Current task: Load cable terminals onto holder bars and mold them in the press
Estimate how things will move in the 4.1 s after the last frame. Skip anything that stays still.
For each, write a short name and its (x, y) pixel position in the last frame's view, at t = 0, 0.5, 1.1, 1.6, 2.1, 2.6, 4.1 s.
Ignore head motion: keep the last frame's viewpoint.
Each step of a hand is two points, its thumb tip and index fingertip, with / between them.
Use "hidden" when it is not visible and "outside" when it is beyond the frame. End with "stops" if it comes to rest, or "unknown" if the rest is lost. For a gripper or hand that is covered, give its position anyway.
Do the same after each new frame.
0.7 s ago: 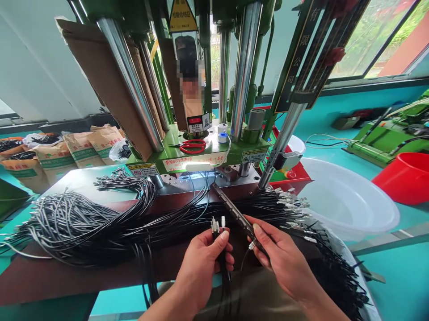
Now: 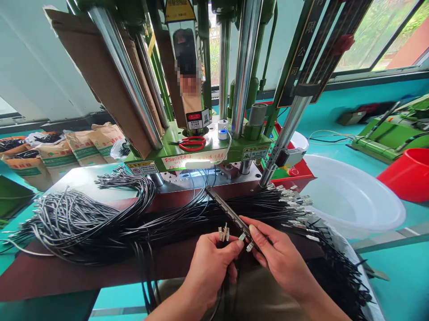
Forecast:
metal holder bar: (231, 214) (241, 216) (233, 218) (233, 221) (240, 222) (237, 225) (233, 229)
bunch of black cables with metal terminals: (225, 281) (225, 279) (228, 287) stops
left hand: (244, 240)/(241, 246) (225, 230)/(224, 226) (247, 239)/(242, 248) (250, 239)/(242, 249) (227, 235)/(225, 231) (232, 232)/(228, 244) (225, 234)/(221, 245)
right hand: (250, 230)/(240, 218) (260, 230)/(249, 219) (255, 234)/(243, 223) (255, 238)/(243, 225) (263, 238)/(250, 224) (258, 239)/(245, 228) (256, 241)/(241, 231)

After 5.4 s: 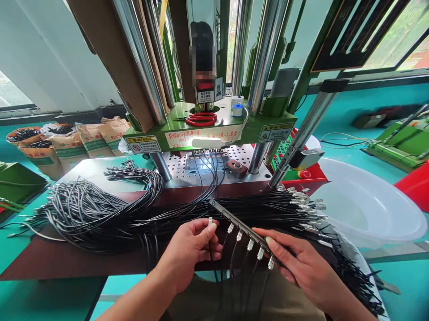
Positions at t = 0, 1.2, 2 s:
metal holder bar: (242, 227) (238, 236) (221, 241)
bunch of black cables with metal terminals: (235, 284) (235, 288) (224, 269)
left hand: (218, 227)/(219, 228) (226, 233)/(222, 241) unknown
right hand: (266, 241)/(250, 229) (263, 250)/(248, 238) (238, 246)/(236, 249)

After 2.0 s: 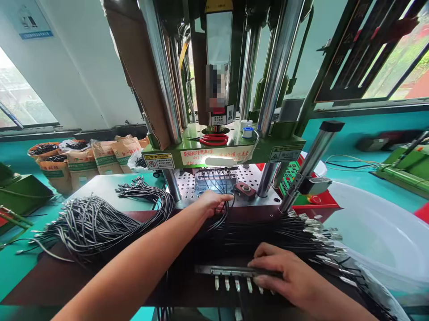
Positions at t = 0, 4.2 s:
metal holder bar: (216, 171) (210, 206)
bunch of black cables with metal terminals: (241, 305) (242, 292)
right hand: (256, 278)/(253, 282) (236, 202)/(234, 207)

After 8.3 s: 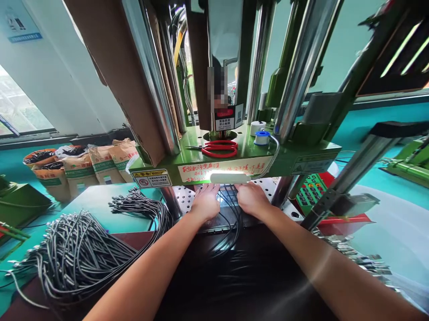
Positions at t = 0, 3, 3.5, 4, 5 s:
bunch of black cables with metal terminals: (233, 227) (229, 227) (229, 227) (208, 234) (196, 277)

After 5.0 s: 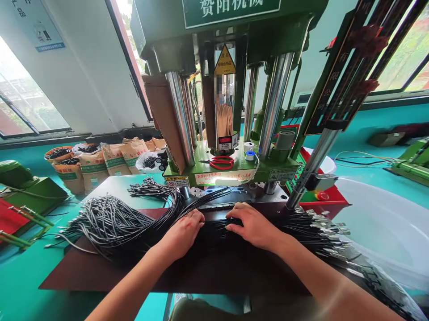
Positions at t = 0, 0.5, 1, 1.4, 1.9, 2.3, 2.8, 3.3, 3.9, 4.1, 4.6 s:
bunch of black cables with metal terminals: (214, 224) (216, 221) (216, 221) (216, 220) (216, 220) (214, 220) (214, 220) (214, 222) (221, 215) (232, 215) (248, 230)
left hand: (202, 223)/(204, 226) (209, 228)/(210, 223) (208, 228)/(211, 222) (208, 226)/(210, 224) (207, 223)/(208, 222) (208, 226)/(209, 224) (207, 226)/(209, 223) (208, 238)/(208, 224) (204, 222)/(203, 216) (204, 221)/(203, 215) (238, 277)/(247, 262)
right hand: (228, 227)/(226, 219) (227, 215)/(226, 216) (226, 225)/(225, 220) (226, 224)/(225, 220) (225, 225)/(222, 215) (223, 224)/(221, 218) (221, 221)/(220, 218) (221, 220)/(220, 216) (245, 216)/(243, 215) (303, 214)/(291, 206) (306, 217)/(285, 216)

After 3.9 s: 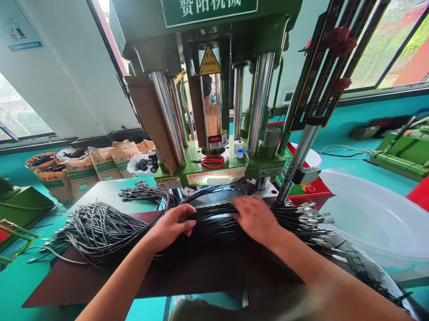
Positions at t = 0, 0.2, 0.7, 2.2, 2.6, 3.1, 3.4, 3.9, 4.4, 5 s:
metal holder bar: (213, 204) hidden hidden (262, 213) (258, 224) (249, 223) (248, 223) (246, 223) (258, 230) (257, 229)
bunch of black cables with metal terminals: (214, 215) (225, 213) (240, 228) (240, 282) (248, 285) (248, 289) (248, 290) (249, 291) (246, 283) (248, 290)
left hand: (198, 222)/(197, 216) (198, 222)/(197, 216) (230, 275)/(241, 259) (249, 253)/(244, 250) (262, 253)/(259, 264) (261, 255)/(262, 270) (261, 257)/(263, 273) (263, 257)/(262, 271) (250, 250)/(248, 249) (262, 252)/(259, 269)
right hand: (238, 214)/(236, 213) (293, 208)/(281, 201) (295, 211)/(276, 211) (274, 228)/(263, 219) (266, 234)/(253, 225) (259, 235)/(249, 227) (260, 238)/(249, 228) (259, 243)/(248, 231) (269, 239)/(258, 230) (267, 242)/(256, 232)

